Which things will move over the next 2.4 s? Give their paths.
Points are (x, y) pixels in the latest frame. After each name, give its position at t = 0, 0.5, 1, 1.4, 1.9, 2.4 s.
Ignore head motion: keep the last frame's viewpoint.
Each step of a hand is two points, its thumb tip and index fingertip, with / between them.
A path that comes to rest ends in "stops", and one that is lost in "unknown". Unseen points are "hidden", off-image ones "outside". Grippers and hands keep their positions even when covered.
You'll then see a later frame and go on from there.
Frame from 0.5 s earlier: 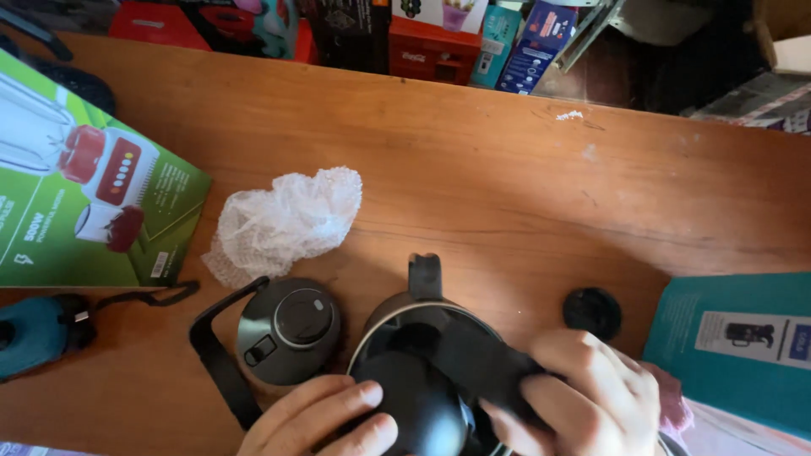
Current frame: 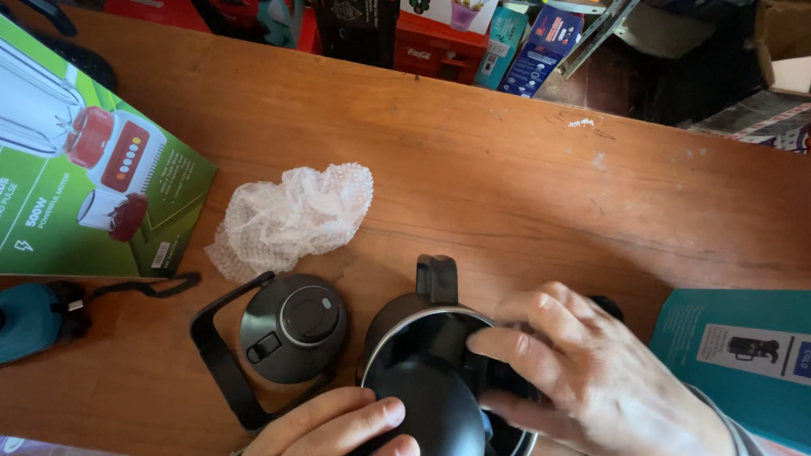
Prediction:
black rounded cup: (424, 415) (419, 408) (426, 420) (437, 437) (346, 442) outside
black plastic handle piece: (479, 358) (453, 338) (456, 339) (459, 347) (438, 352) (406, 357)
left hand: (402, 452)/(413, 439) (440, 440)/(408, 417) outside/(425, 414) outside/(457, 396) outside/(322, 342) outside/(278, 405)
right hand: (481, 391)/(474, 339) (443, 340)/(447, 332) (469, 359)/(438, 324) (462, 383)/(455, 374) (455, 365)/(433, 342) (437, 380)/(414, 336)

